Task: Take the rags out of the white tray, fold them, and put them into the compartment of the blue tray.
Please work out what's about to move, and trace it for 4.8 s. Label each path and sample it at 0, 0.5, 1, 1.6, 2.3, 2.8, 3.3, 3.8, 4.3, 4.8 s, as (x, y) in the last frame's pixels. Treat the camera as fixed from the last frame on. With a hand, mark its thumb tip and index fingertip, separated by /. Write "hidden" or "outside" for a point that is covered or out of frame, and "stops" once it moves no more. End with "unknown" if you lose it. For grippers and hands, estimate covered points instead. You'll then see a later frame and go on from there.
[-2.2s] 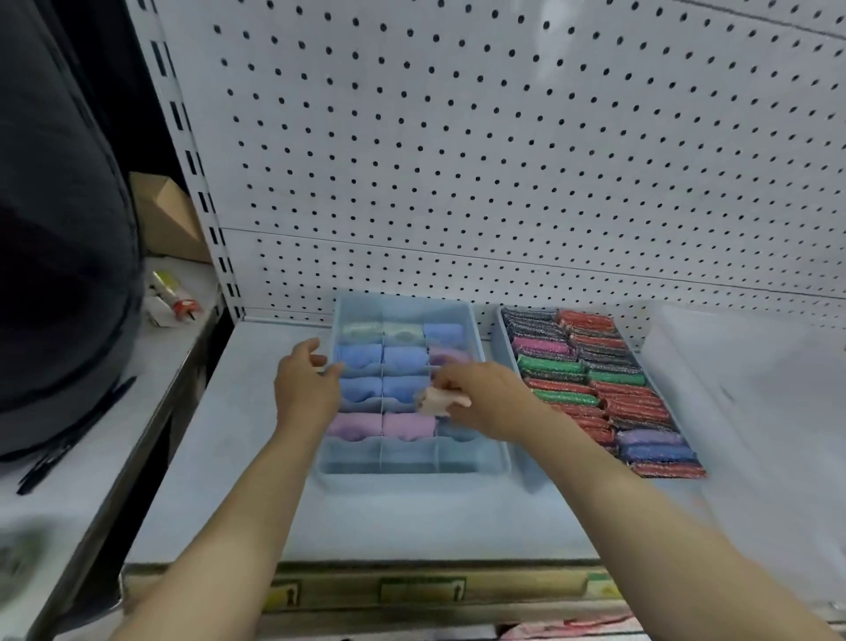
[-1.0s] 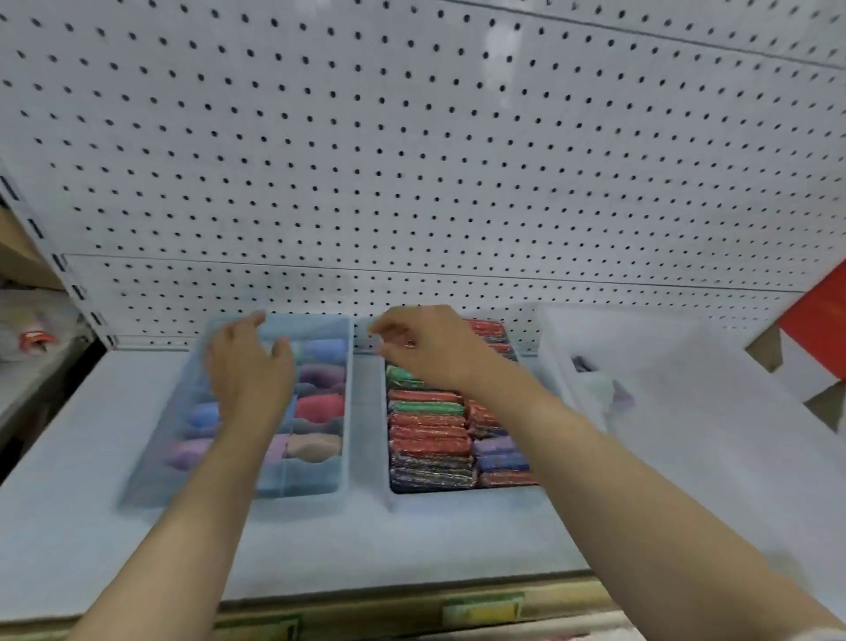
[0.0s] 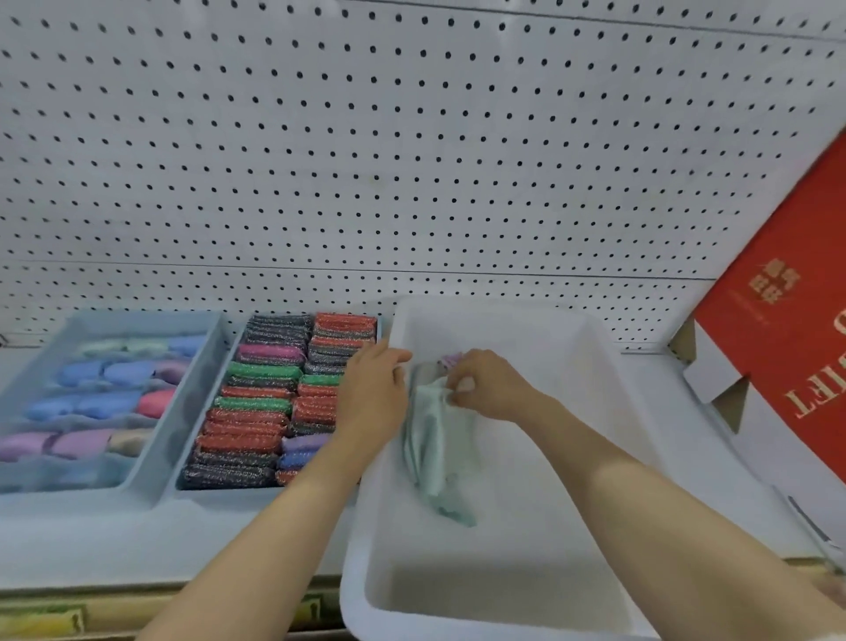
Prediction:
pale green rag: (438, 443) (447, 330) (443, 263) (414, 235) (405, 279) (424, 249) (414, 174) (431, 241) (426, 208) (409, 248)
left hand: (394, 368)/(404, 354) (465, 260)/(462, 236) (444, 177)/(415, 188) (369, 161)/(372, 158) (408, 170)/(391, 154) (424, 173)/(420, 158) (395, 117)/(402, 114) (423, 145)/(418, 152) (432, 149)/(406, 127) (440, 149)/(428, 141)
right hand: (450, 400)/(449, 392) (480, 261)/(481, 240) (468, 197)/(470, 198) (533, 167)/(520, 156) (437, 174)/(431, 176) (469, 143)/(471, 146) (511, 143)/(517, 140) (458, 158)/(466, 158) (457, 161)/(458, 154) (412, 273)/(407, 264)

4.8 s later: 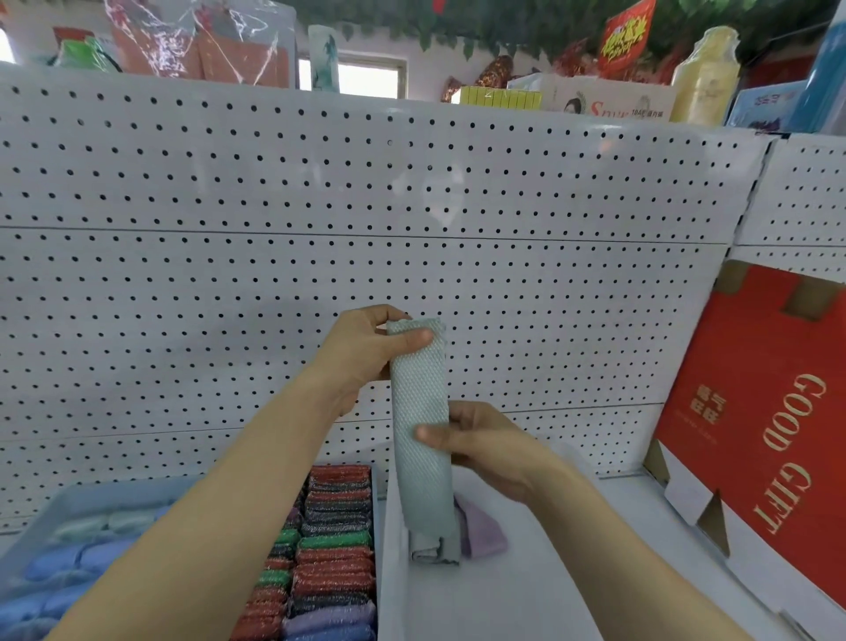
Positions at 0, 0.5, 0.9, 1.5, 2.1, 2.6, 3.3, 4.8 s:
pale green rag: (422, 430) (437, 414) (434, 357) (425, 371) (452, 385) (407, 400) (89, 492) outside
left hand: (430, 338)/(420, 332) (391, 356)/(384, 349) (416, 370)/(433, 389) (418, 365)/(410, 362) (443, 386)/(442, 362) (395, 381)/(388, 376) (70, 496)/(70, 479) outside
right hand: (415, 434)/(407, 423) (413, 402)/(420, 406) (428, 319)/(425, 321) (437, 382)/(449, 336) (471, 385)/(461, 370) (413, 389)/(409, 380) (82, 501)/(105, 479) outside

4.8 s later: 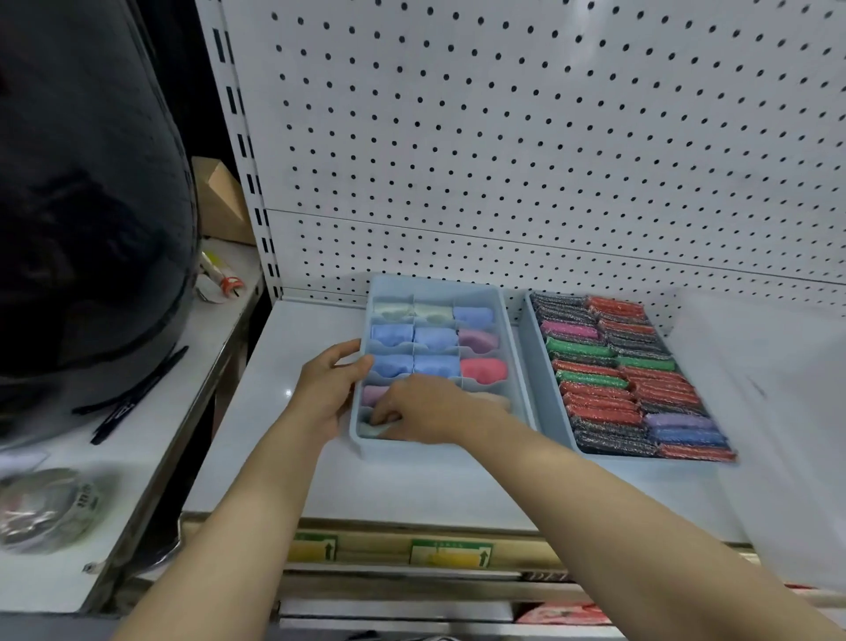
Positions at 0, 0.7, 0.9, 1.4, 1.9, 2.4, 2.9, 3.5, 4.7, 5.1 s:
lilac rag: (745, 382) (745, 382) (745, 382) (774, 349) outside outside outside outside (845, 302) (555, 336)
left hand: (372, 361)/(370, 344) (628, 310)/(605, 288) (778, 372)/(765, 351) (777, 361)/(765, 343) outside outside outside/(816, 246) outside (830, 297)/outside (501, 316)/(502, 302)
right hand: (375, 428)/(378, 431) (687, 289)/(674, 287) (761, 355)/(756, 341) (793, 334)/(793, 335) outside outside/(837, 278) outside outside (834, 305)/(813, 294) (562, 351)/(557, 332)

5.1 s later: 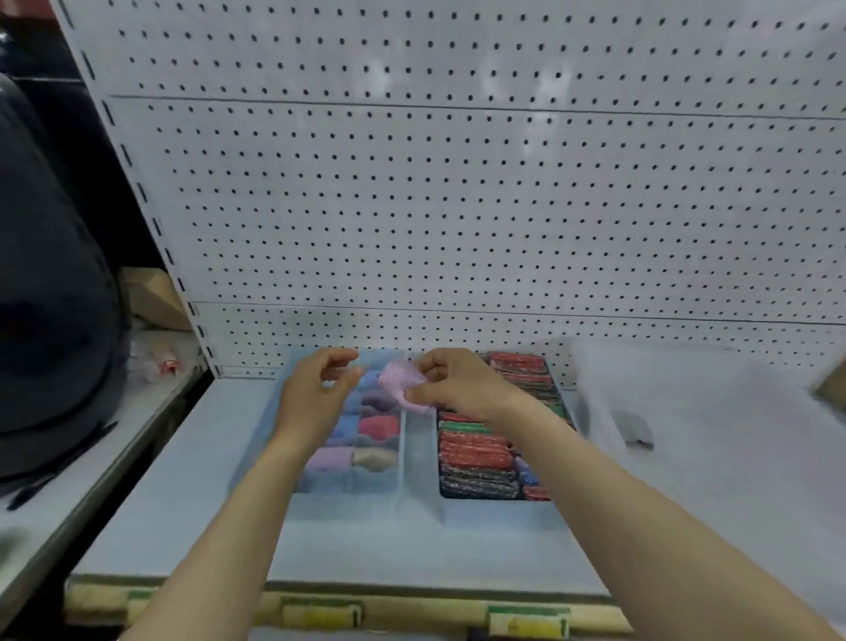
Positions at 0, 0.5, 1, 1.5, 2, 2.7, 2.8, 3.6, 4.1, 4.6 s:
lilac rag: (402, 383) (328, 470) (316, 482) (323, 484) (320, 485) (328, 485) stops
gray rag: (633, 430) (633, 430) (633, 430) (633, 430) (633, 430) (633, 430) (633, 430) (680, 379) (718, 345) (683, 339)
left hand: (357, 369)/(358, 357) (260, 431)/(261, 425) (259, 430)/(261, 422) (263, 431)/(266, 424) (261, 430)/(266, 423) (572, 381)/(567, 371) (619, 400)/(612, 390) (725, 404)/(681, 341) (687, 292)/(682, 290) (655, 302)/(638, 274)
right hand: (407, 396)/(413, 380) (325, 481)/(326, 460) (315, 479)/(324, 479) (338, 470)/(337, 478) (335, 472)/(338, 483) (599, 350)/(591, 351) (642, 382)/(638, 380) (672, 356)/(665, 351) (696, 359)/(666, 347) (671, 352)/(650, 343)

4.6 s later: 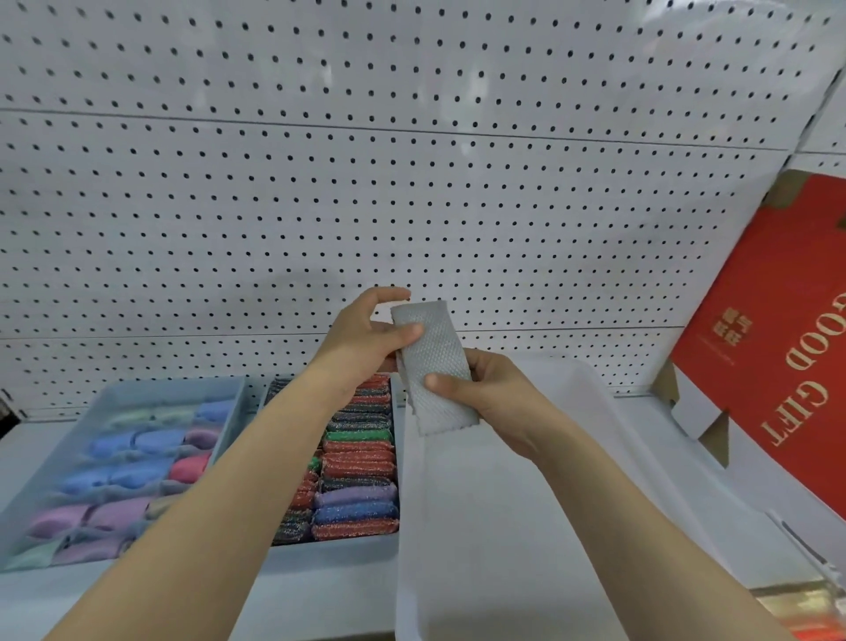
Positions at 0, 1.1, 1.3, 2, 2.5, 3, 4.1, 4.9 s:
gray rag: (435, 366) (472, 361) (471, 353) (456, 345) (237, 402) (114, 527) (144, 545) (144, 545)
left hand: (421, 327)/(412, 298) (462, 337)/(448, 341) (460, 332)/(450, 328) (452, 340)/(448, 328) (237, 403)/(236, 379) (52, 471)/(57, 458) (53, 471)/(59, 459) (123, 405)/(141, 405)
right hand: (427, 379)/(422, 368) (480, 325)/(465, 335) (476, 345)/(479, 329) (463, 346)/(454, 325) (241, 411)/(256, 391) (126, 532)/(143, 512) (131, 528)/(149, 532) (168, 413)/(178, 402)

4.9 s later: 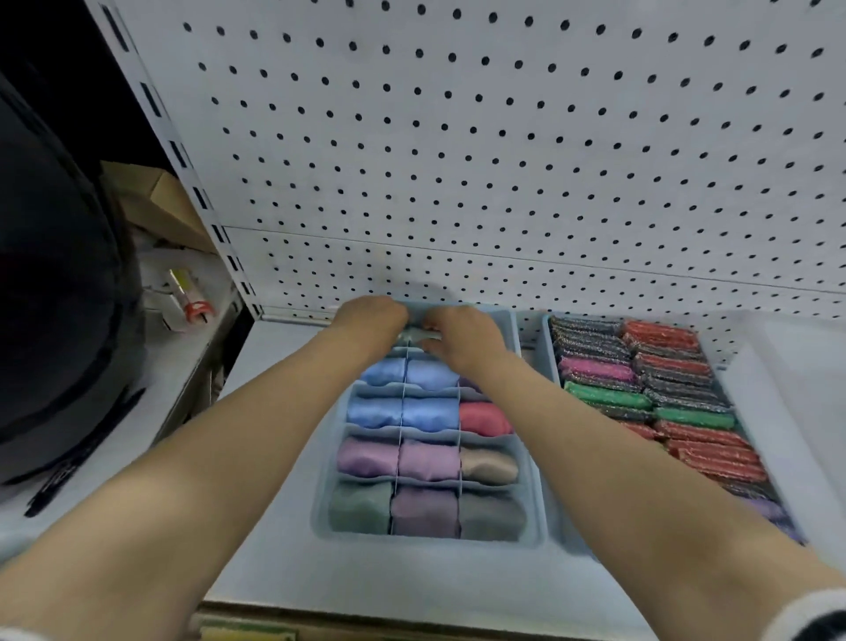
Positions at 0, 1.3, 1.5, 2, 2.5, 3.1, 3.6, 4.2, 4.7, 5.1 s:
left hand: (380, 324)/(390, 323) (382, 328)/(399, 324) (387, 343)/(398, 332) (383, 366)/(387, 359) (421, 370)/(432, 355) (415, 370)/(426, 349) (372, 397)/(379, 396) (415, 411)/(417, 412) (399, 415)/(411, 394) (381, 447)/(372, 452)
right hand: (424, 340)/(427, 324) (484, 334)/(468, 324) (481, 336)/(467, 326) (425, 367)/(419, 352) (474, 359)/(469, 351) (469, 367)/(457, 349) (424, 402)/(412, 391) (472, 402)/(466, 400) (466, 415)/(453, 400) (420, 447)/(413, 440)

